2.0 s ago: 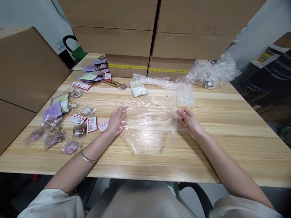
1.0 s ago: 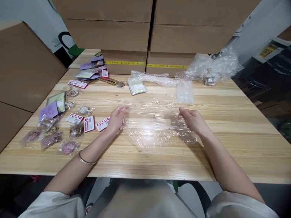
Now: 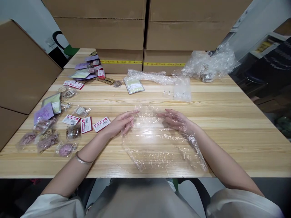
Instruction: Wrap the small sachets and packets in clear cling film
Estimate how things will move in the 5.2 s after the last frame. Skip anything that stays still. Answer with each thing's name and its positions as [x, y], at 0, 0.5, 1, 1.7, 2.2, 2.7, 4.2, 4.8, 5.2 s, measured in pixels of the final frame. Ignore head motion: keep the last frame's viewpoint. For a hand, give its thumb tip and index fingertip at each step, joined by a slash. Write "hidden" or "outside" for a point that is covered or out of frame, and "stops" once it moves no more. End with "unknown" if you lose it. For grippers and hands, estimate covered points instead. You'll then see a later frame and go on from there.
clear cling film sheet: [157, 138] [148, 129] [145, 126] [142, 129] [143, 130] stops
small clear sachet with whitish contents: [82, 111] [82, 111] [82, 111] [82, 111] [82, 111] [82, 111] hidden [91, 108] [119, 106]
left hand: [134, 118]/[138, 112] [125, 106]/[131, 106] [120, 104]/[112, 96] [141, 144]/[139, 123] [140, 143]/[138, 123] unknown
right hand: [165, 108]/[159, 117] [173, 101]/[175, 106] [174, 105]/[178, 112] [164, 108]/[170, 118] [163, 126]/[168, 128] [170, 136]/[179, 140] [172, 123]/[181, 134] [122, 93]/[119, 87] [116, 88]/[117, 86]

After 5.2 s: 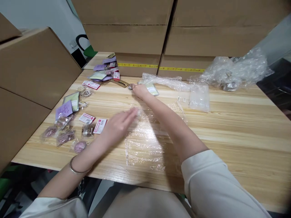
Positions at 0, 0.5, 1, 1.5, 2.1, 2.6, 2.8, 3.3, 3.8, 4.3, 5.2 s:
clear cling film sheet: [152, 138] [152, 138] [152, 138] [158, 136] [158, 125] [160, 126] [160, 125] [158, 123] [157, 124] [160, 128] [161, 121]
small clear sachet with whitish contents: [138, 113] [151, 141] [159, 144] [159, 144] [159, 144] [159, 144] [159, 144] [159, 144] [156, 135] [160, 140] [154, 124]
small clear sachet with brown contents: [131, 87] [158, 130] [168, 140] [168, 140] [168, 140] [168, 140] [168, 140] [168, 140] [166, 135] [170, 139] [164, 123]
left hand: [128, 120]/[138, 110] [144, 142]/[157, 147] [123, 148]/[139, 140] [132, 157]/[143, 150] [135, 125]/[131, 135] [136, 129]/[136, 124] [137, 147]/[148, 135] [132, 130]/[135, 129] [134, 121]/[134, 121] [139, 139]/[147, 128] [135, 116]/[137, 108]
right hand: [130, 91]/[131, 88] [167, 128]/[161, 125] [192, 143]/[177, 134] [177, 157]/[169, 152] [176, 127]/[182, 139] [183, 132]/[187, 129] [180, 153]/[173, 137] [183, 140]/[176, 136] [182, 123]/[181, 126] [182, 139]/[174, 127] [187, 112]/[193, 112]

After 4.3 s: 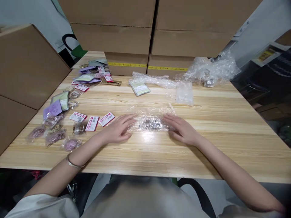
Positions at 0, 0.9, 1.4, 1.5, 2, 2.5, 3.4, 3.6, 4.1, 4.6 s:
clear cling film sheet: [150, 121] [151, 115] [146, 115] [145, 115] [136, 116] [137, 116] [147, 112] [150, 114] [149, 115] [151, 116]
small clear sachet with whitish contents: [146, 125] [143, 116] hidden hidden hidden hidden hidden hidden hidden hidden
small clear sachet with brown contents: [155, 124] [152, 114] hidden hidden hidden hidden hidden hidden hidden hidden
left hand: [131, 132]/[138, 122] [126, 112]/[128, 104] [163, 127]/[162, 113] [163, 127]/[161, 113] [143, 119]/[148, 117] [132, 125]/[131, 132] [144, 116]/[148, 107] [151, 123]/[148, 109] [145, 124]/[150, 110] [151, 118]/[145, 114]
right hand: [170, 129]/[162, 119] [174, 105]/[179, 106] [169, 109]/[172, 111] [166, 110]/[168, 107] [147, 119]/[143, 109] [143, 121]/[139, 112] [145, 119]/[140, 110] [152, 119]/[153, 99] [152, 121]/[147, 103] [154, 121]/[154, 118]

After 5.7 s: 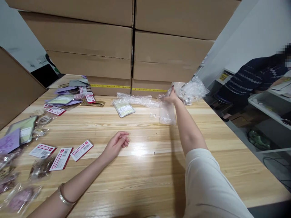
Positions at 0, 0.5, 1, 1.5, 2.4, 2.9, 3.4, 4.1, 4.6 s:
long clear plastic strip with printed marks: [166, 113] [162, 125] [166, 141] [173, 169] stops
crumpled heap of clear film: [185, 91] [179, 97] [167, 108] [161, 115] [152, 116] [148, 121] [147, 122] [150, 119] [150, 118]
left hand: [127, 136]/[128, 136] [130, 138]/[131, 138] [157, 123]/[159, 112] [153, 124]/[152, 121] [158, 125]/[154, 122] [149, 128]/[149, 113] [149, 130]/[146, 124] [148, 128]/[148, 114] [150, 130]/[151, 119]
right hand: [161, 99]/[172, 88] [165, 108]/[168, 104] unknown

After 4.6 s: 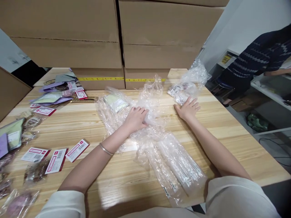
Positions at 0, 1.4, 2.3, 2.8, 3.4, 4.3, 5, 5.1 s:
long clear plastic strip with printed marks: [173, 165] [173, 165] [173, 165] [173, 165] [182, 164] outside [127, 207] [127, 207]
crumpled heap of clear film: [146, 111] [147, 110] [152, 108] stops
left hand: [147, 123]/[148, 112] [145, 124]/[147, 113] [150, 121]/[150, 110] [155, 136]/[160, 117] [149, 128]/[149, 122] [128, 161]/[128, 149] [75, 157]/[62, 156] [79, 157]/[65, 152]
right hand: [174, 103]/[189, 96] [191, 87]/[191, 88] [161, 106]/[160, 101] [179, 140]/[189, 125] [184, 139]/[183, 128] [135, 157]/[128, 137] [138, 132]/[134, 123] [141, 143]/[136, 134]

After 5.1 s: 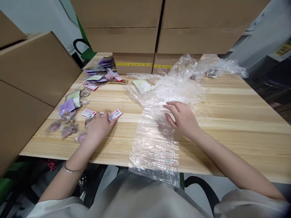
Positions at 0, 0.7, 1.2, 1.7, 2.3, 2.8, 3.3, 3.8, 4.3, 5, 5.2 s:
long clear plastic strip with printed marks: [156, 145] [156, 145] [156, 145] [156, 145] [162, 129] [160, 127] [160, 124] [156, 125] [157, 125] [159, 126] [158, 123]
red and white barcode packet: [115, 115] [104, 116] [164, 148] [161, 146] [159, 146] [163, 144] [160, 139] [157, 138] [154, 136] [156, 134] [155, 130]
left hand: [116, 118]/[106, 114] [108, 119]/[99, 119] [163, 154]/[161, 144] [163, 153]/[160, 143] [153, 124]/[160, 133] [153, 147]/[164, 141] [155, 139]/[157, 134] [151, 145]/[157, 133] [150, 140]/[153, 133] [144, 138]/[153, 129] [148, 134]/[149, 128]
right hand: [167, 113]/[163, 106] [184, 130]/[179, 124] [184, 148]/[176, 140] [176, 174]/[168, 155] [170, 143]/[171, 151] [172, 148]/[172, 135] [168, 138]/[164, 134] [162, 139]/[163, 130] [168, 138]/[163, 135] [164, 140]/[159, 131] [163, 129]/[164, 130]

